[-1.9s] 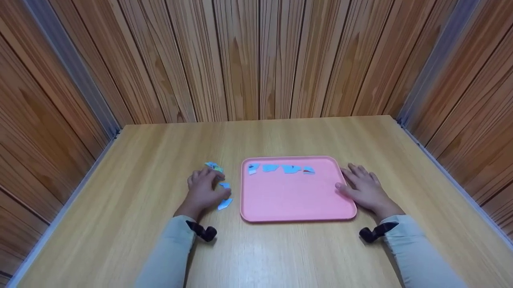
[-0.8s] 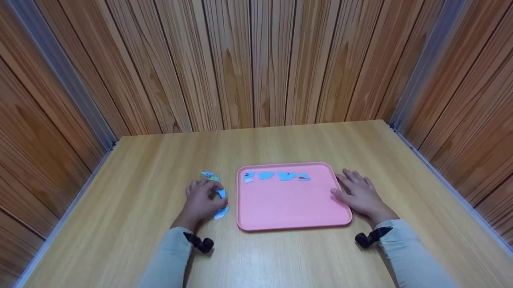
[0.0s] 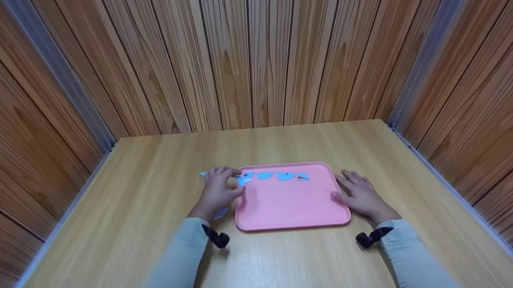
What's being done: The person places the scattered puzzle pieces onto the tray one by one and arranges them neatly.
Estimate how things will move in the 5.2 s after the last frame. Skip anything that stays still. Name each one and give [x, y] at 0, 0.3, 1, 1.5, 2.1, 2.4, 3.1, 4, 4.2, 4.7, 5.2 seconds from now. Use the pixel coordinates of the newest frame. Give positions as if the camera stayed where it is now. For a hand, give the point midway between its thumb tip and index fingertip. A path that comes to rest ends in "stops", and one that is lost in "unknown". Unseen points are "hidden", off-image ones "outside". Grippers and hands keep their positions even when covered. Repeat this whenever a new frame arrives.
small light blue puzzle piece: [241, 181] [263, 180] [292, 186] [307, 189] [313, 189] [316, 189] [317, 187] [318, 177] stops
left hand: [248, 181] [269, 180] [298, 189] [313, 193] [317, 190] [317, 188] [322, 194] [332, 188] unknown

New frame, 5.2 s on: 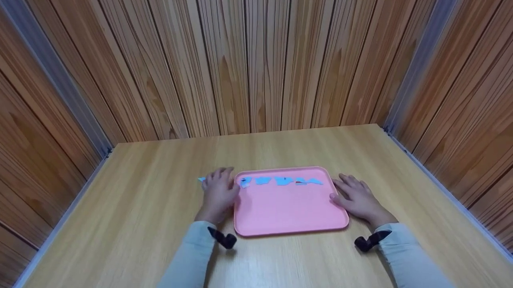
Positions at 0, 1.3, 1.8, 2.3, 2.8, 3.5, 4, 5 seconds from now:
blue and green puzzle piece: [202, 180] [209, 183] [221, 181] [242, 186] [257, 198] [260, 197] [258, 196] [251, 196]
left hand: [239, 174] [215, 185] [228, 183] [247, 189] [262, 202] [262, 201] [261, 199] [250, 192]

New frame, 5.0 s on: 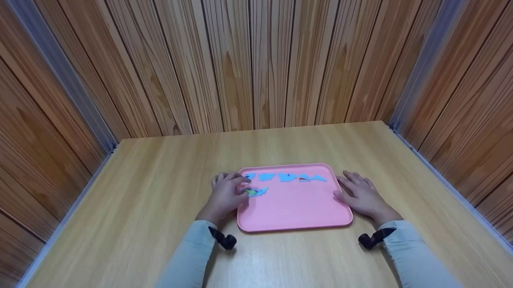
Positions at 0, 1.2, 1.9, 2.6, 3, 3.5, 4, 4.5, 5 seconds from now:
small light blue puzzle piece: hidden [220, 211] [221, 208] [225, 205] [227, 205] [237, 196] [258, 187] [273, 186] [280, 190]
left hand: [253, 188] [227, 211] [228, 209] [234, 205] [236, 205] [246, 195] [266, 189] [281, 188] [289, 191]

